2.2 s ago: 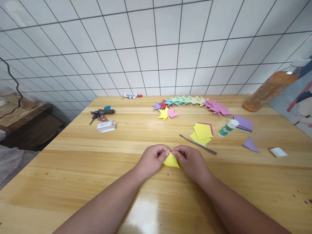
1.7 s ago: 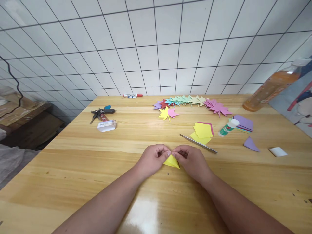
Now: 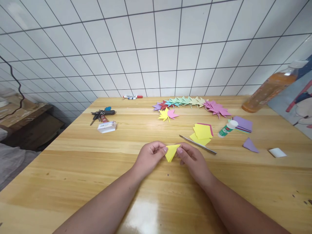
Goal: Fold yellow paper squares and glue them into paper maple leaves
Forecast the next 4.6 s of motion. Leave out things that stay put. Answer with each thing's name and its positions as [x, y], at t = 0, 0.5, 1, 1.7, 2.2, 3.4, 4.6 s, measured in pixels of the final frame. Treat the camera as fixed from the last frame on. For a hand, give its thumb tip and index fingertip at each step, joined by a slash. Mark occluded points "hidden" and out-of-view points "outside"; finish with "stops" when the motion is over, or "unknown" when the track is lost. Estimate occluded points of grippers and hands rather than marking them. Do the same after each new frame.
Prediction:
folded yellow paper leaf piece: [171, 152] [174, 150] [170, 145] [171, 146] [173, 146] [173, 148] [171, 150]
left hand: [169, 148]/[168, 153] [173, 152]/[172, 157] [168, 146]/[168, 152] [171, 151]/[172, 156] [173, 154]/[174, 158] [173, 155]/[172, 162] [171, 151]/[171, 154]
right hand: [175, 150]/[174, 155] [172, 152]/[175, 158] [174, 159]/[169, 157] [174, 152]/[172, 154] [174, 151]/[175, 153] [173, 153]/[178, 159] [174, 154]/[177, 159]

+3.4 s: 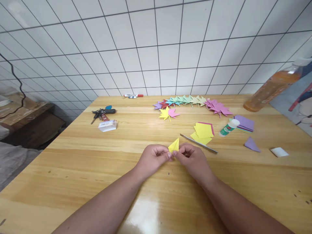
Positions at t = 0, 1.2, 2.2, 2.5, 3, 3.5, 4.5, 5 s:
left hand: [174, 154]/[173, 160] [172, 150]/[172, 153] [170, 149]/[170, 150] [169, 143]/[168, 143] [169, 144]/[168, 142] [172, 148]/[169, 146] [175, 152]/[172, 149] [176, 153]/[172, 148]
right hand: [174, 152]/[179, 158] [175, 153]/[178, 158] [177, 152]/[171, 149] [179, 150]/[174, 142] [177, 154]/[171, 151] [178, 152]/[174, 148] [175, 151]/[177, 152] [176, 151]/[174, 150]

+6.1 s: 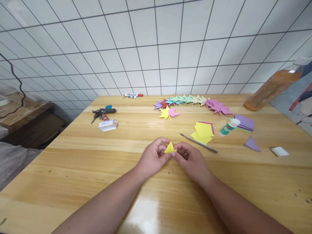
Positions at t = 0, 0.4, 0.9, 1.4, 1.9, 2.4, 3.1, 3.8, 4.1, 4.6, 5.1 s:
left hand: [175, 153]/[171, 146] [177, 153]/[172, 150] [175, 155]/[172, 155] [172, 147]/[169, 146] [172, 149]/[169, 146] [172, 151]/[171, 148] [171, 149]/[171, 149] [170, 145]/[171, 144] [169, 145]/[171, 145] [170, 146]/[171, 146] [171, 147]/[172, 146]
right hand: [173, 152]/[174, 154] [174, 151]/[178, 154] [176, 150]/[179, 154] [177, 148]/[179, 154] [174, 153]/[174, 140] [178, 149]/[174, 139] [177, 149]/[174, 152] [181, 150]/[173, 142] [179, 150]/[172, 146] [177, 152]/[174, 140] [174, 152]/[175, 144]

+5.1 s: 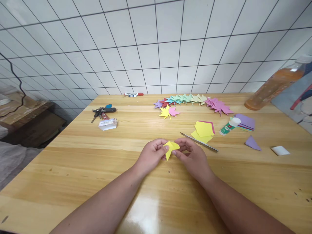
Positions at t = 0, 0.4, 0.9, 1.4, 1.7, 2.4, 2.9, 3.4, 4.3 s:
left hand: [171, 146]/[172, 145] [172, 146]/[171, 147] [172, 146]/[172, 147] [172, 146]/[173, 147] [174, 147]/[175, 148] [177, 154]/[176, 147] [174, 151]/[173, 142] [175, 153]/[174, 140] [171, 147]/[172, 142]
right hand: [174, 151]/[175, 143] [176, 150]/[173, 145] [176, 150]/[171, 148] [175, 151]/[174, 152] [174, 152]/[175, 153] [176, 151]/[176, 154] [174, 152]/[171, 150] [174, 150]/[175, 152] [174, 152]/[172, 150]

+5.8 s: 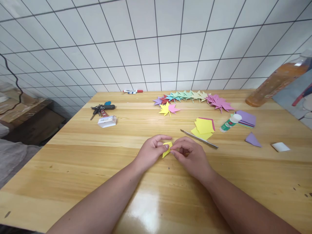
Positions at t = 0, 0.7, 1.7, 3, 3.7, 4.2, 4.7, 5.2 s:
folded yellow paper leaf piece: [167, 149] [167, 148] [171, 147] [170, 144] [170, 146] [173, 149] [176, 152] [175, 152]
left hand: [172, 145]/[172, 139] [170, 142]/[170, 137] [175, 148]/[172, 149] [174, 145]/[171, 146] [176, 149]/[173, 150] [177, 150]/[172, 150] [177, 153]/[173, 154] [176, 153]/[172, 153]
right hand: [173, 151]/[170, 148] [176, 150]/[169, 149] [175, 149]/[177, 152] [176, 144]/[178, 149] [174, 146]/[175, 144] [175, 145]/[175, 143] [177, 142]/[178, 147] [177, 142]/[178, 146]

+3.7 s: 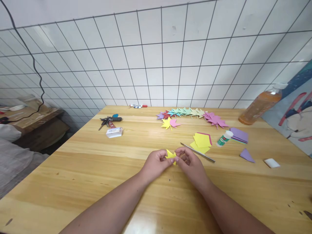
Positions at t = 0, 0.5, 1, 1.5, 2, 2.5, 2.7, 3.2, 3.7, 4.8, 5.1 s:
folded yellow paper leaf piece: [171, 157] [174, 160] [176, 163] [176, 163] [166, 148] [160, 141] [161, 144] [161, 141] [159, 144] stops
yellow paper square: [202, 140] [202, 140] [202, 140] [202, 140] [202, 140] [201, 142] [201, 142] [198, 143] [173, 152] [175, 155] [175, 155]
left hand: [177, 160]/[173, 161] [177, 162]/[173, 162] [177, 164]/[174, 165] [176, 164]/[173, 165] [167, 150]/[165, 140] [161, 146]/[158, 136] [163, 150]/[160, 137] [162, 145]/[162, 144] [170, 151]/[171, 152] [176, 155]/[177, 154] [178, 158]/[179, 156]
right hand: [175, 157]/[176, 156] [176, 156]/[175, 155] [178, 154]/[179, 159] [178, 154]/[179, 158] [195, 145]/[194, 139] [201, 147]/[201, 140] [203, 146]/[201, 140] [201, 144]/[196, 137] [182, 162]/[175, 165] [177, 158]/[176, 157] [177, 154]/[179, 156]

